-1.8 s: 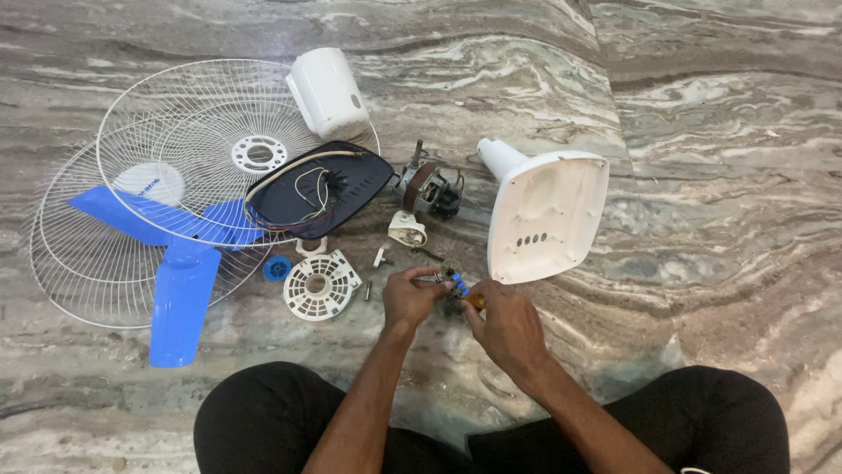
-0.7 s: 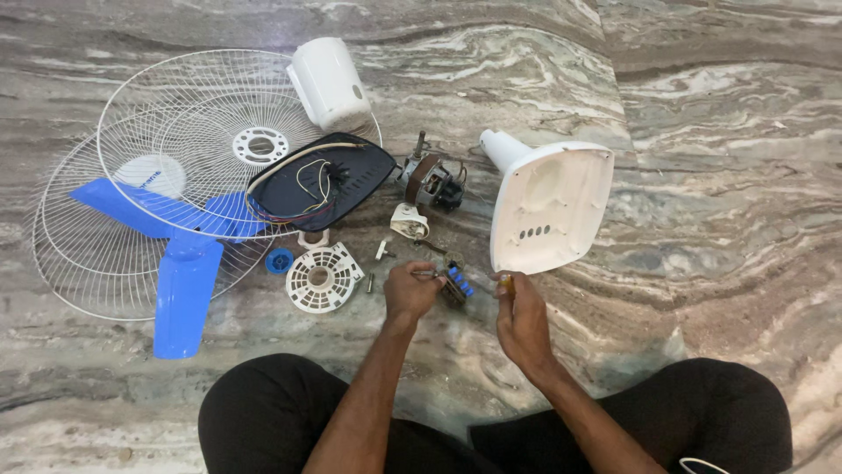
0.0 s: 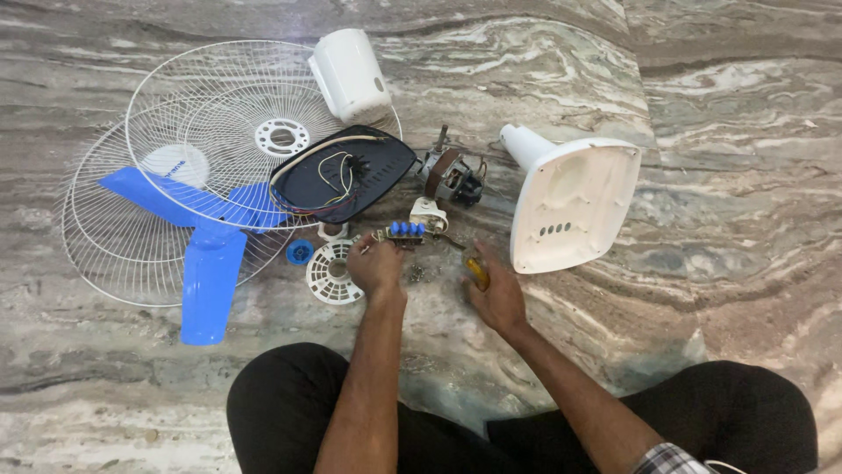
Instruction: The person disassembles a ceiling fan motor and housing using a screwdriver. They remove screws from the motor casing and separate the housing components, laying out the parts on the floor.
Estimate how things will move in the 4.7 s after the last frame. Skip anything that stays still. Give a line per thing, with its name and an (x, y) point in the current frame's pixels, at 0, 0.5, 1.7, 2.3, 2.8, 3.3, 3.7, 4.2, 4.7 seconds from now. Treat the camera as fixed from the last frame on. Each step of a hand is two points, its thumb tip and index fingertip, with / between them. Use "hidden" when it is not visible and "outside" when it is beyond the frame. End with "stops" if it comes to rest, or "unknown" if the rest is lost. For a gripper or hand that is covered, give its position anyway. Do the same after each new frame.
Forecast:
switch assembly with blue buttons: (405, 233) (389, 224) (387, 211) stops
yellow-handled screwdriver: (475, 270) (506, 281) (510, 291) (533, 292) (527, 278) (525, 276) (525, 282) stops
white plastic neck joint with metal link arm: (429, 215) (429, 215) (456, 251) (450, 289) (452, 288) (459, 283) (470, 288) stops
left hand: (390, 240)/(375, 232) (378, 237)/(364, 234) (448, 276)/(460, 231) (464, 272)/(470, 269) (469, 266)/(474, 263) (474, 262)/(469, 258) (483, 300)/(476, 269) (479, 297)/(480, 279) (478, 298)/(480, 278)
right hand: (463, 279)/(477, 238) (486, 285)/(494, 279) (501, 295)/(491, 286) (523, 292)/(516, 273) (523, 270)/(516, 256) (524, 275)/(526, 269) (527, 277)/(527, 278) stops

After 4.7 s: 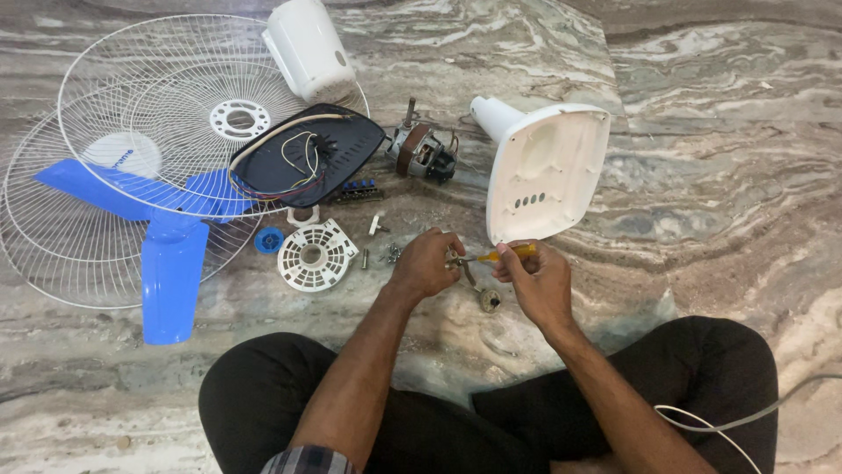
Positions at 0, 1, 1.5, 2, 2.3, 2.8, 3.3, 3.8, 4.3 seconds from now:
yellow-handled screwdriver: (500, 255) (494, 266) (501, 237) (521, 221) (495, 217) (475, 240) (444, 253) stops
white plastic neck joint with metal link arm: (453, 257) (457, 251) (469, 235) (477, 213) (461, 212) (410, 211) (405, 215) stops
left hand: (456, 275)/(458, 255) (465, 269)/(465, 220) (478, 247)/(476, 177) (477, 236)/(432, 156) (431, 198)/(481, 203) (379, 198)/(435, 203) (376, 205)/(430, 203) stops
right hand: (503, 248)/(503, 252) (497, 272)/(500, 275) (480, 239)/(481, 237) (503, 212)/(502, 232) (489, 215)/(487, 230) (481, 245)/(465, 251) (452, 254)/(436, 269) stops

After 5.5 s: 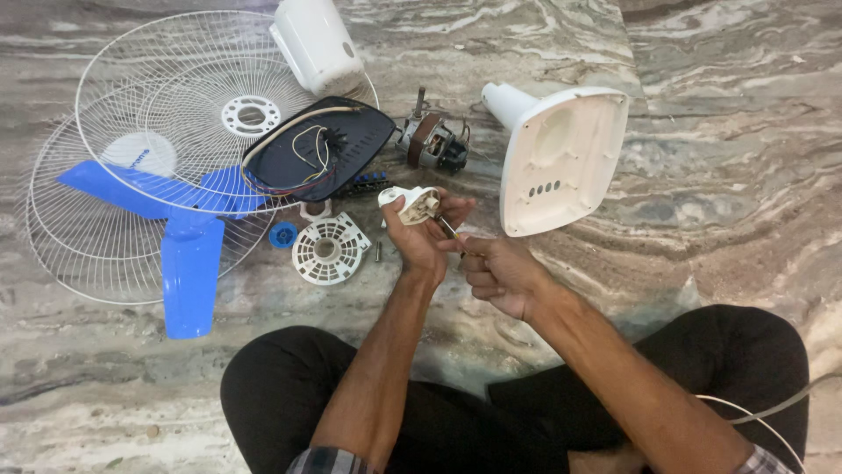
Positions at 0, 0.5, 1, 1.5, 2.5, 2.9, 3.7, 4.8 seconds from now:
yellow-handled screwdriver: (458, 238) (464, 234) (463, 234) (466, 229) (473, 228) (469, 227) (466, 232) (474, 239)
white plastic neck joint with metal link arm: (413, 204) (412, 206) (415, 209) (420, 207) (427, 196) (427, 189) (424, 201) (428, 195)
left hand: (398, 197)/(444, 193) (396, 201)/(440, 193) (401, 202)/(446, 196) (408, 198)/(450, 198) (416, 179)/(454, 194) (415, 180)/(459, 186) (415, 189)/(452, 198) (416, 184)/(463, 190)
right hand: (467, 239)/(444, 249) (465, 236)/(458, 249) (466, 244)/(479, 250) (495, 243)/(482, 214) (477, 229)/(474, 240) (473, 231)/(453, 244) (490, 245)/(487, 221) (484, 244)/(458, 252)

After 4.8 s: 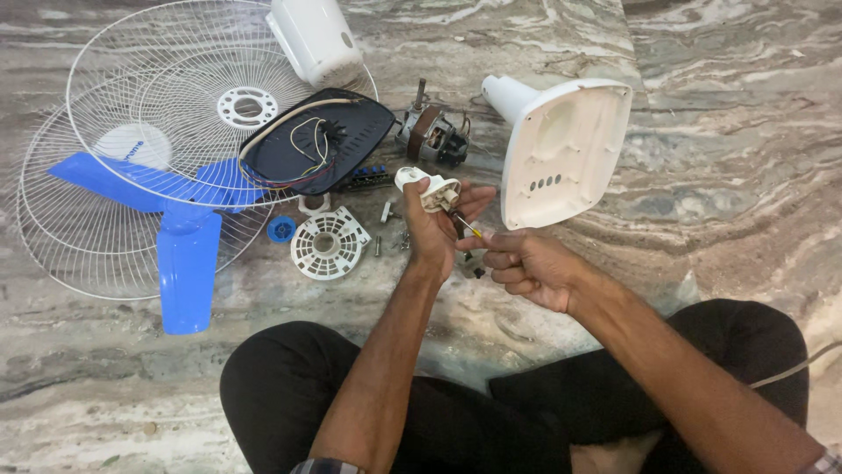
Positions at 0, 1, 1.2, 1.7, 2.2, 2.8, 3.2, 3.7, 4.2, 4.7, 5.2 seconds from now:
left hand: (420, 178)/(466, 185) (423, 180)/(469, 185) (417, 184)/(469, 187) (409, 187)/(457, 184) (416, 183)/(462, 189) (415, 186)/(464, 187) (415, 187)/(459, 190) (407, 183)/(455, 183) (405, 187)/(454, 185) (405, 187)/(451, 188) (415, 189)/(460, 190)
right hand: (488, 240)/(462, 247) (496, 236)/(488, 248) (498, 236)/(470, 237) (475, 241)/(474, 235) (479, 246)/(487, 224) (485, 241)/(470, 246) (477, 262)/(487, 227) (493, 239)/(470, 239) (481, 250)/(478, 231) (483, 240)/(471, 245) (488, 246)/(475, 243)

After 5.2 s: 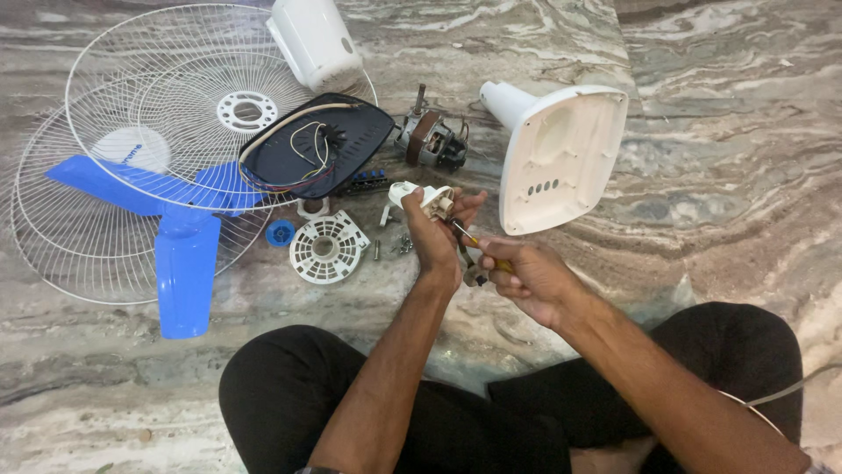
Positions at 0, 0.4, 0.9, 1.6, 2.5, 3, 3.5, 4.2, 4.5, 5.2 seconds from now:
yellow-handled screwdriver: (484, 250) (464, 233) (483, 246) (489, 255) (480, 239) (478, 234) (488, 245) (469, 232) (499, 257) (486, 235)
right hand: (487, 247)/(474, 244) (489, 258)/(474, 228) (483, 250)/(468, 244) (495, 243)/(466, 259) (487, 243)/(472, 254) (491, 251)/(486, 224) (500, 242)/(468, 244) (494, 253)/(477, 227) (497, 241)/(474, 248) (502, 259)/(492, 226)

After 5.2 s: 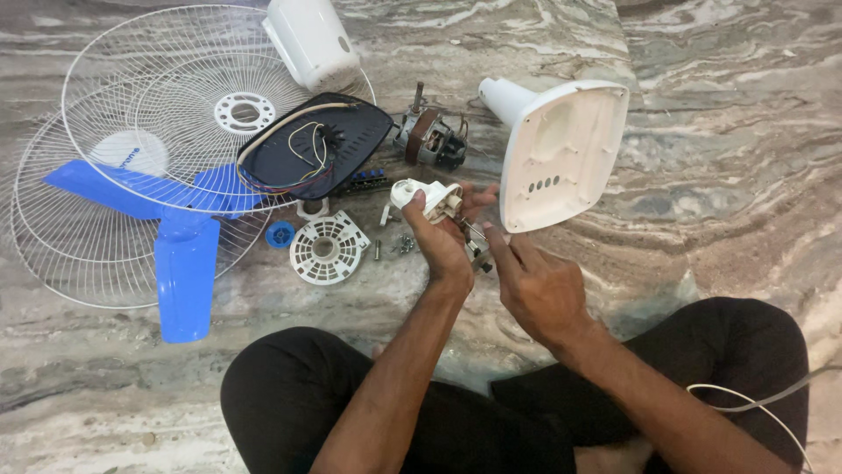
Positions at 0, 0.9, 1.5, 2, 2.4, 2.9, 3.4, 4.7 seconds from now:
left hand: (416, 194)/(468, 188) (404, 190)/(456, 185) (400, 196)/(447, 185) stops
right hand: (502, 260)/(491, 227) (494, 244)/(465, 248) (490, 246)/(486, 226) (500, 240)/(475, 246) (488, 241)/(479, 243) (488, 252)/(480, 229) (492, 237)/(470, 243) (482, 255)/(490, 234)

